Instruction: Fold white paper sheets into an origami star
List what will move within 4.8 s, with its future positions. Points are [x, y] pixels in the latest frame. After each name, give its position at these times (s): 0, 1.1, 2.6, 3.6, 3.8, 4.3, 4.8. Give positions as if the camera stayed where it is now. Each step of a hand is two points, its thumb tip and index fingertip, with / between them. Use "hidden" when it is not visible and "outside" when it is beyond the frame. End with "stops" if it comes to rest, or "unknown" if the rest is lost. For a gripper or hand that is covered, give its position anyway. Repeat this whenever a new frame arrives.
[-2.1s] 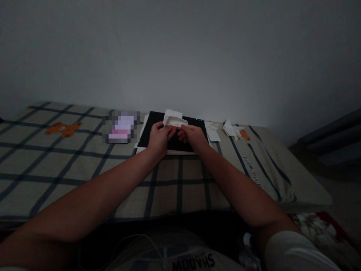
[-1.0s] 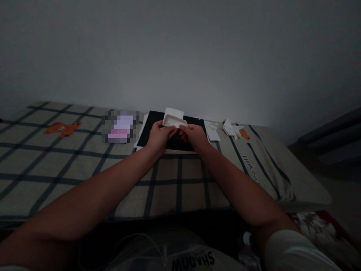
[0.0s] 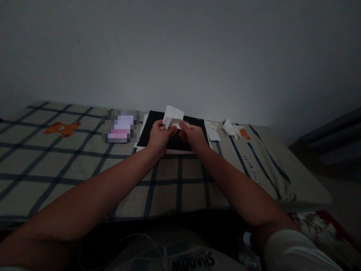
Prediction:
left hand: [176, 128]/[166, 122] [176, 129]/[169, 125] [169, 122]/[169, 115] [173, 124]/[171, 118] [171, 121]/[171, 119] stops
right hand: [179, 123]/[180, 133] [182, 124]/[183, 132] [183, 120]/[183, 116] [185, 122]/[187, 122] stops

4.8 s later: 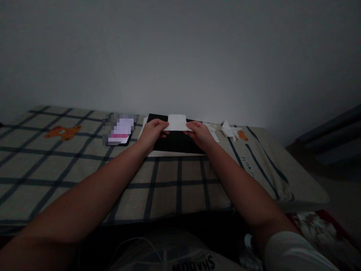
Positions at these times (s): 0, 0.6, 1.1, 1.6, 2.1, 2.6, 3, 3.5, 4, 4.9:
partly folded white paper: [177, 123] [177, 127] [177, 127] [178, 128] [179, 129] [179, 129] [179, 129] [180, 130] [179, 129] [176, 128]
left hand: [169, 124]/[166, 126] [169, 127]/[165, 122] [171, 127]/[168, 119] [172, 129]/[168, 116] [174, 133]/[170, 118] [175, 133]/[173, 124] [175, 131]/[171, 131] [177, 131]/[174, 133] [175, 131]/[173, 131] [168, 133]/[168, 132]
right hand: [185, 123]/[187, 125] [186, 127]/[187, 124] [186, 126]/[186, 124] [183, 128]/[183, 132] [183, 133]/[184, 134] [181, 131]/[183, 134] [182, 130]/[185, 135] [179, 132]/[179, 132] [183, 131]/[184, 133] [187, 131]/[185, 133]

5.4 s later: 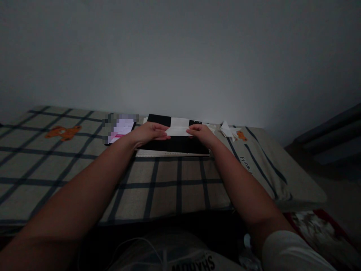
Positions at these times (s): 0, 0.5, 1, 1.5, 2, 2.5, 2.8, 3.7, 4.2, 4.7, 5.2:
partly folded white paper: [179, 127] [180, 121] [173, 130] [174, 132] [180, 133] [180, 134] [180, 135] [179, 138] [179, 138] [178, 138] [177, 130]
left hand: [168, 135]/[171, 131] [167, 120]/[170, 126] [170, 132]/[173, 128] [170, 131]/[170, 119] [180, 144]/[179, 140] [179, 146]/[178, 139] [177, 142]/[177, 140] [174, 150]/[176, 139] [174, 150]/[177, 142] [172, 145]/[176, 141] [176, 135]/[175, 125]
right hand: [185, 132]/[186, 132] [188, 126]/[186, 125] [178, 133]/[177, 130] [180, 134]/[180, 135] [183, 134]/[187, 139] [184, 137]/[184, 127] [185, 136]/[185, 135] [183, 140]/[181, 135] [184, 138]/[182, 136] [186, 139]/[181, 137] [184, 132]/[182, 133]

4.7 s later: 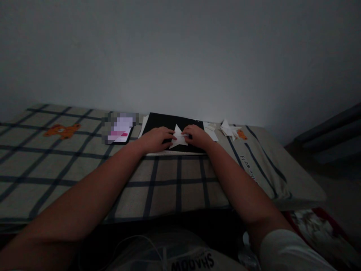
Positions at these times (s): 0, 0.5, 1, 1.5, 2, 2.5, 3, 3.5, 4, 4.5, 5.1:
partly folded white paper: [178, 137] [176, 129] [176, 133] [176, 137] [178, 139] stops
left hand: [172, 144]/[176, 140] [176, 133]/[174, 124] [174, 136]/[178, 131] [173, 136]/[178, 131] [176, 138]/[180, 134] [175, 137]/[179, 134] [177, 136]/[179, 136] [177, 137]/[178, 136] [175, 135]/[176, 135] stops
right hand: [186, 138]/[181, 136] [184, 130]/[181, 132] [180, 134]/[178, 134] [179, 136]/[176, 137] [181, 131]/[179, 131] [181, 130]/[180, 130] [181, 130]/[180, 130] [181, 132]/[179, 132] [179, 132]/[178, 132] [180, 133]/[183, 137] [179, 136]/[180, 135]

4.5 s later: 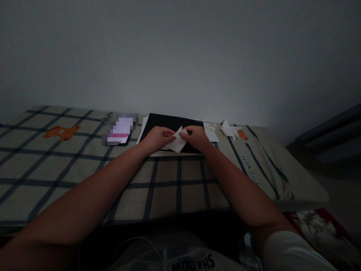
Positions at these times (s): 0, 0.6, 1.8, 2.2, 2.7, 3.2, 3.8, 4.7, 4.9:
partly folded white paper: [178, 141] [177, 141] [180, 139] [177, 132] [176, 129] [175, 128] [176, 126] [171, 123] [171, 123]
left hand: [176, 138]/[177, 137] [175, 136]/[176, 136] [176, 138]/[176, 132] [172, 133]/[173, 129] [171, 133]/[173, 125] [171, 133]/[171, 124] [172, 130]/[171, 119] [169, 127]/[166, 116] [168, 127]/[166, 116]
right hand: [180, 134]/[183, 137] [179, 137]/[180, 136] [182, 131]/[183, 131] [182, 128]/[185, 128] [184, 129]/[183, 126] [183, 128]/[181, 130] [184, 127]/[182, 123] [177, 134]/[174, 136] [176, 136]/[174, 138]

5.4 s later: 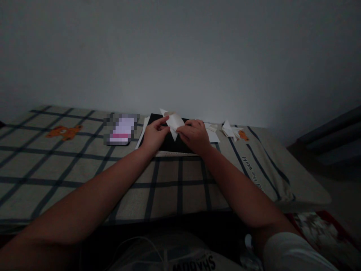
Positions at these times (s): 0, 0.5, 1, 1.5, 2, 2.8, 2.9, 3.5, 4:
left hand: [170, 128]/[168, 118] [172, 128]/[169, 118] [171, 129]/[168, 117] [173, 128]/[169, 118] [172, 128]/[169, 118] [171, 128]/[170, 116] [173, 129]/[171, 116] [176, 131]/[176, 118] [177, 131]/[176, 119]
right hand: [180, 133]/[176, 133] [182, 130]/[177, 127] [178, 135]/[174, 134] [177, 136]/[174, 135] [177, 138]/[173, 136] [185, 125]/[184, 125] [185, 125]/[183, 124] [178, 132]/[177, 134] [177, 133]/[177, 134]

